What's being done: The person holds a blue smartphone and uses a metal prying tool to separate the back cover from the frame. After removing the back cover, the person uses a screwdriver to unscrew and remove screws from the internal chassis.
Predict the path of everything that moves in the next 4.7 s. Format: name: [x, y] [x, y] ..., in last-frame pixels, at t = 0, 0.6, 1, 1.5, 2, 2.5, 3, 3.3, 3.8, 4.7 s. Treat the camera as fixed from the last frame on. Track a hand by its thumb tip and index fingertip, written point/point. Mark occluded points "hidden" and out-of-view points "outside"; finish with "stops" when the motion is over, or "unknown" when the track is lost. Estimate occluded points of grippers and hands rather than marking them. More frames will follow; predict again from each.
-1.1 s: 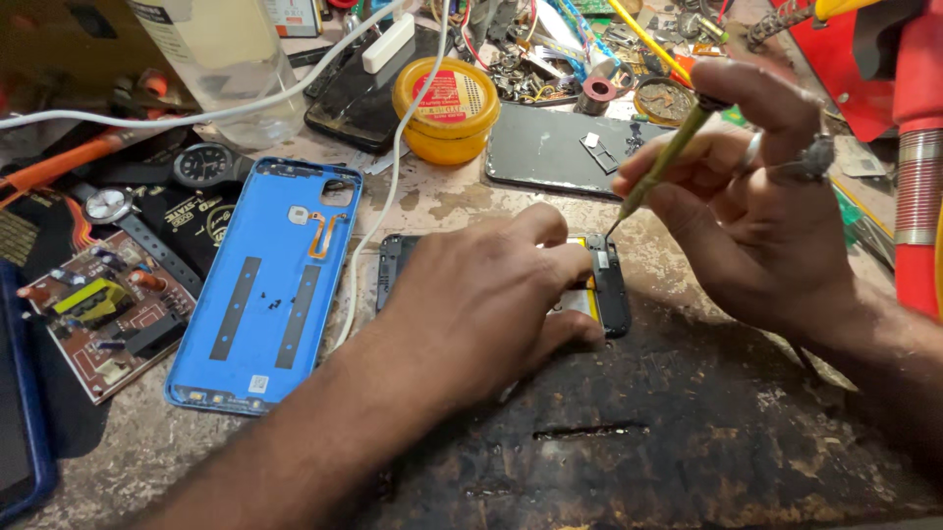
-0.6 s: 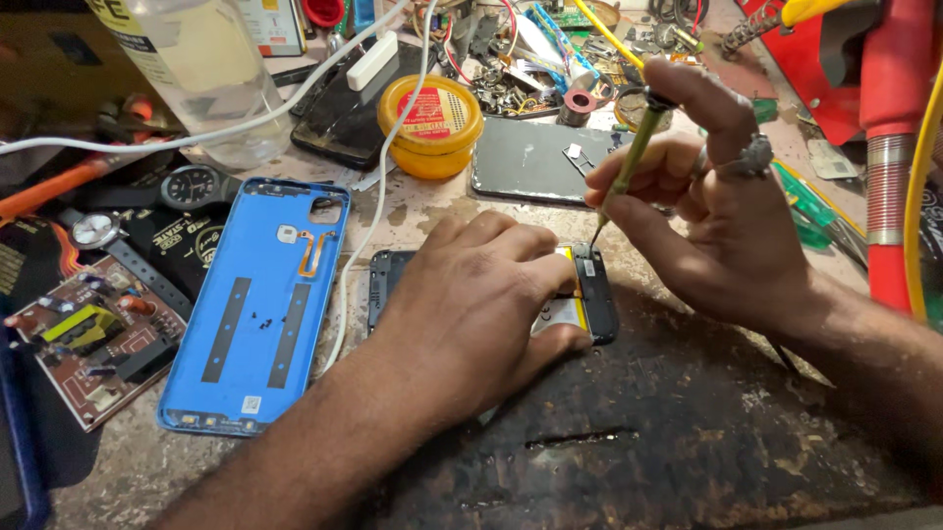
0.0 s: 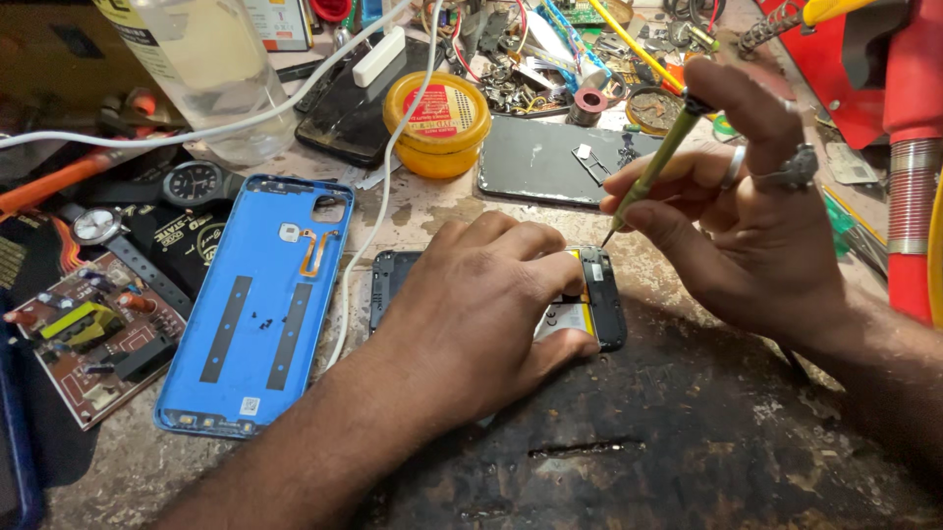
green precision screwdriver: [653, 168] [683, 170] [729, 147] [695, 171] [652, 194] [712, 204] [796, 162] [777, 166] [720, 180] [720, 180]
opened black smartphone with exposed battery: [498, 300] [498, 303] [506, 304] [506, 304] [506, 304] [511, 302] [506, 312] [505, 314] [478, 321] [425, 342]
left hand: [582, 351]/[571, 287] [598, 317]/[561, 254] [572, 261]/[552, 260] [264, 295]/[248, 292] [542, 340]/[510, 242] [587, 382]/[563, 268] [582, 392]/[572, 258] [584, 387]/[579, 197] [558, 385]/[548, 245] [515, 420]/[490, 239]
right hand: [629, 226]/[687, 85] [649, 222]/[751, 60] [662, 205]/[790, 33] [659, 211]/[723, 78] [619, 229]/[682, 114] [643, 250]/[691, 123] [759, 188]/[754, 120] [700, 199]/[699, 176] [582, 266]/[583, 254] [553, 251]/[536, 250]

